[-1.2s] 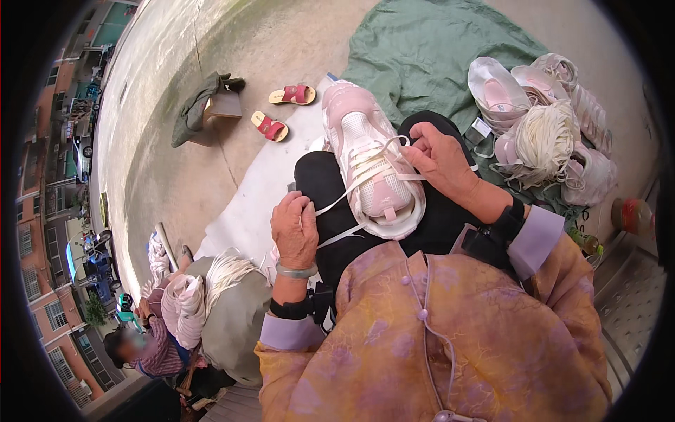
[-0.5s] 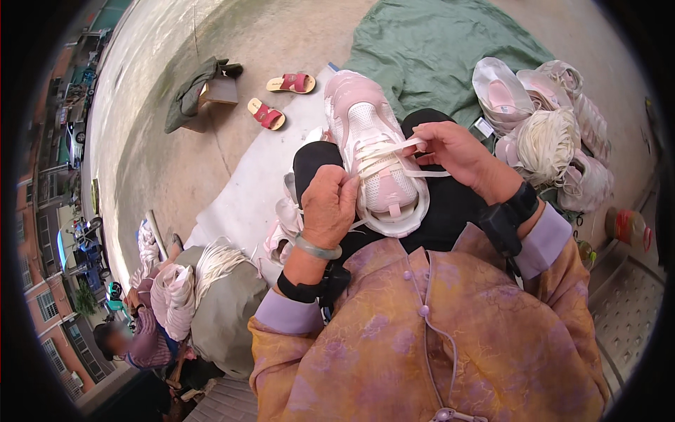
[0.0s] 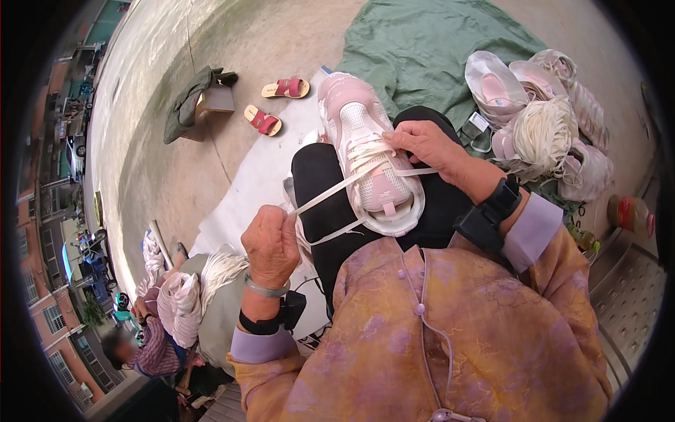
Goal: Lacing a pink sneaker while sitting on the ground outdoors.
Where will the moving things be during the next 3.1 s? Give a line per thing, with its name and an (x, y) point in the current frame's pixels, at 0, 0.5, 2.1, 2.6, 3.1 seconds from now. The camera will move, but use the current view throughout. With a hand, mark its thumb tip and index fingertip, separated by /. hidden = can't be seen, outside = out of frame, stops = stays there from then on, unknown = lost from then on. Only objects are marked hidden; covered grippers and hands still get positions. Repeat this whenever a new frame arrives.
white flat shoelace: (365, 166) (371, 168) hidden (388, 152) (380, 154)
left hand: (292, 215)/(285, 222) (307, 232)/(304, 233) (358, 184)/(356, 175) (364, 192)/(366, 175) (360, 189)/(366, 175)
right hand: (385, 136)/(390, 151) (416, 172)/(412, 149) unknown

